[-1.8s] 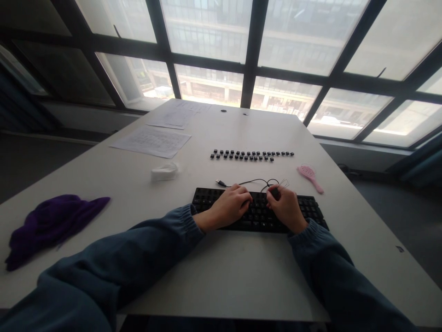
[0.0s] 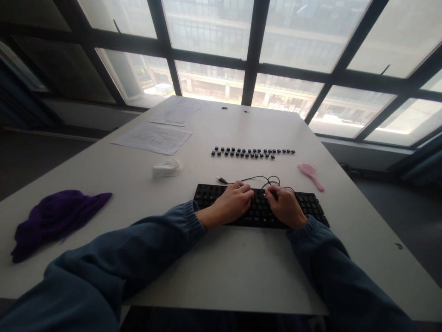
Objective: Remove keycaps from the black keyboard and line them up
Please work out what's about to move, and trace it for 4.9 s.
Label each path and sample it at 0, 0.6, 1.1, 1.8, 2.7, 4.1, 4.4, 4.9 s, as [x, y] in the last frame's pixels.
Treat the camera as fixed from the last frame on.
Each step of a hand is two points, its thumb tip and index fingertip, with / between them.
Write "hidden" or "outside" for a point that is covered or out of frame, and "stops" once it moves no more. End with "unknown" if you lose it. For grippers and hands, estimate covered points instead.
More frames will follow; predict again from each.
keycap puller: [274, 193] [305, 183] [318, 182] [332, 183] [331, 181] [325, 184] [317, 186] [307, 188]
small black keycap: hidden hidden [274, 182] [280, 154] stops
left hand: [251, 200]/[252, 200] [251, 199]/[253, 200] [270, 184]/[276, 189] [277, 157]/[282, 155] [278, 153]/[285, 155] [280, 155]/[278, 156] [274, 196]/[285, 197] [270, 195]/[284, 202]
right hand: [267, 191]/[264, 195] [291, 178]/[290, 183] [306, 177]/[304, 182] [321, 176]/[318, 181] [321, 173]/[317, 179] [315, 176]/[311, 183] [308, 179]/[304, 185] [298, 183]/[295, 188]

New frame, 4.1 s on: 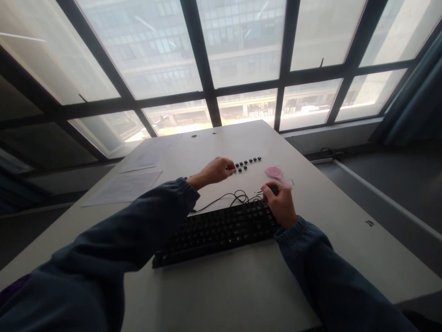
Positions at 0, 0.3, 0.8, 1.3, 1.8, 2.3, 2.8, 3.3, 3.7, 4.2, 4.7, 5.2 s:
keycap puller: [274, 189] [269, 193] [265, 196] [264, 195] [264, 196] [264, 196] [263, 195] [263, 195] [263, 196] [263, 194] [264, 194] [280, 184]
wide black keycap: hidden hidden hidden hidden hidden hidden hidden [242, 207] [232, 178] [254, 158] [253, 164] [252, 165]
left hand: [234, 171]/[235, 172] [235, 215]/[246, 212] [233, 213]/[247, 217] [232, 216]/[246, 217] [232, 215]/[242, 218] [232, 215]/[244, 217] [235, 215]/[244, 217] [235, 214]/[240, 214] [234, 185]/[238, 180] [253, 163]/[256, 161] [252, 166]/[255, 163] [247, 195]/[250, 197]
right hand: [262, 185]/[263, 191] [258, 189]/[259, 195] [254, 194]/[256, 199] [254, 194]/[256, 199] [255, 194]/[256, 199] [255, 194]/[256, 199] [255, 193]/[256, 199] [255, 194]/[256, 199] [255, 194]/[256, 199] [256, 193]/[254, 197] [256, 191]/[254, 196] [270, 181]/[270, 186]

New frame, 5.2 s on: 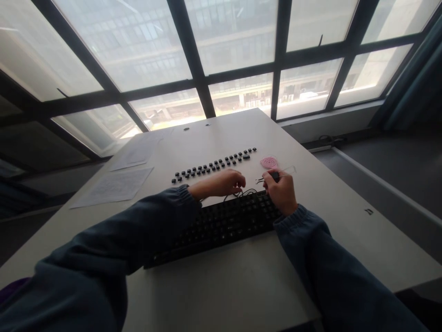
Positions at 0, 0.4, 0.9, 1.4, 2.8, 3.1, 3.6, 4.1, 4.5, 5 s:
keycap puller: [275, 176] [275, 178] [273, 178] [270, 181] [269, 179] [267, 179] [268, 179] [265, 182] [242, 201] [237, 203]
small black keycap: hidden hidden hidden [244, 205] [255, 145] [254, 154] stops
left hand: [241, 189]/[244, 191] [244, 206]/[245, 206] [243, 206]/[244, 208] [244, 208]/[244, 207] [254, 151]/[258, 147] [254, 156]/[256, 153] [254, 152]/[255, 148] [230, 181]/[232, 182] [230, 208]/[233, 201] [226, 204]/[229, 204]
right hand: [264, 173]/[264, 178] [264, 175]/[264, 180] [263, 175]/[264, 180] [261, 179]/[261, 183] [261, 177]/[260, 181] [260, 177]/[259, 181] [260, 177]/[260, 181] [253, 180]/[256, 183] [231, 205]/[235, 203] unknown

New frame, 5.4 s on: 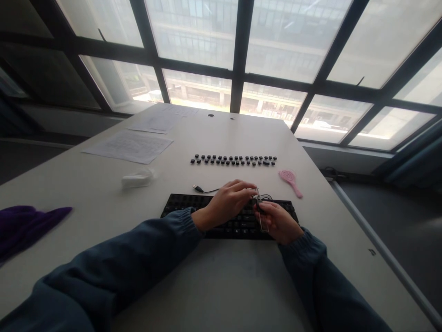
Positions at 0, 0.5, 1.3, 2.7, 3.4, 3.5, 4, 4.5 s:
keycap puller: [258, 208] [276, 197] [271, 197] [270, 200] [270, 196] [270, 196] [266, 196] [272, 195]
left hand: [253, 198]/[258, 198] [251, 209]/[254, 212] [250, 210]/[253, 212] [257, 214]/[257, 207] [255, 210]/[261, 201] [255, 210]/[261, 203] [252, 209]/[254, 208] [255, 207]/[259, 209]
right hand: [259, 203]/[256, 207] [274, 192]/[275, 191] [268, 199]/[266, 199] [264, 203]/[260, 203] [264, 198]/[261, 203] [264, 197]/[261, 202] [261, 197]/[259, 201] [267, 195]/[261, 200]

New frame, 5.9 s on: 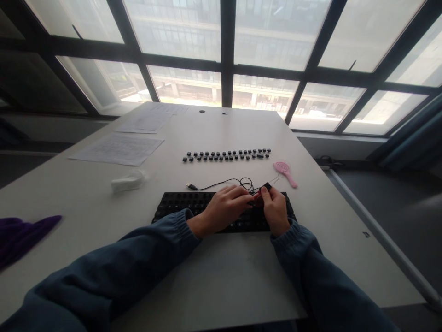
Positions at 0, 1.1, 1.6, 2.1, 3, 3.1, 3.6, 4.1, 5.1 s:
keycap puller: [266, 187] [269, 185] [270, 184] [273, 183] [282, 177] [278, 178] [277, 186] [277, 186] [270, 190]
pink hairbrush: [285, 172] [285, 172] [285, 172] [296, 175] [307, 178] stops
small black keycap: [251, 200] [275, 153] stops
left hand: [252, 205]/[254, 201] [276, 154]/[274, 152] [281, 153]/[278, 149] [291, 173]/[294, 165] [247, 204]/[252, 200] [245, 222]/[252, 213] [247, 242]/[255, 229] [243, 241]/[255, 229] [259, 239]/[267, 220]
right hand: [261, 185]/[257, 195] [265, 186]/[261, 193] [265, 186]/[262, 193] [271, 183]/[266, 189] [278, 177]/[273, 182] [274, 179]/[270, 184] [271, 189]/[269, 191] [274, 189]/[270, 193] [268, 192]/[266, 197]

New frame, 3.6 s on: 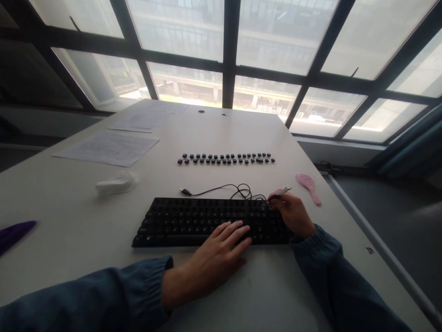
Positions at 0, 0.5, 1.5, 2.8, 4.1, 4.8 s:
keycap puller: [278, 196] [278, 196] [271, 199] [278, 196] [277, 211] [274, 203]
left hand: [243, 258]/[253, 242] [239, 256]/[253, 242] [257, 253]/[266, 233] [257, 250]/[264, 232] [258, 224]/[260, 216] [254, 218]/[255, 208]
right hand: [272, 198]/[269, 201] [275, 199]/[270, 203] [268, 201]/[266, 206] [275, 196]/[271, 201] [271, 215]/[264, 219] [272, 206]/[267, 209]

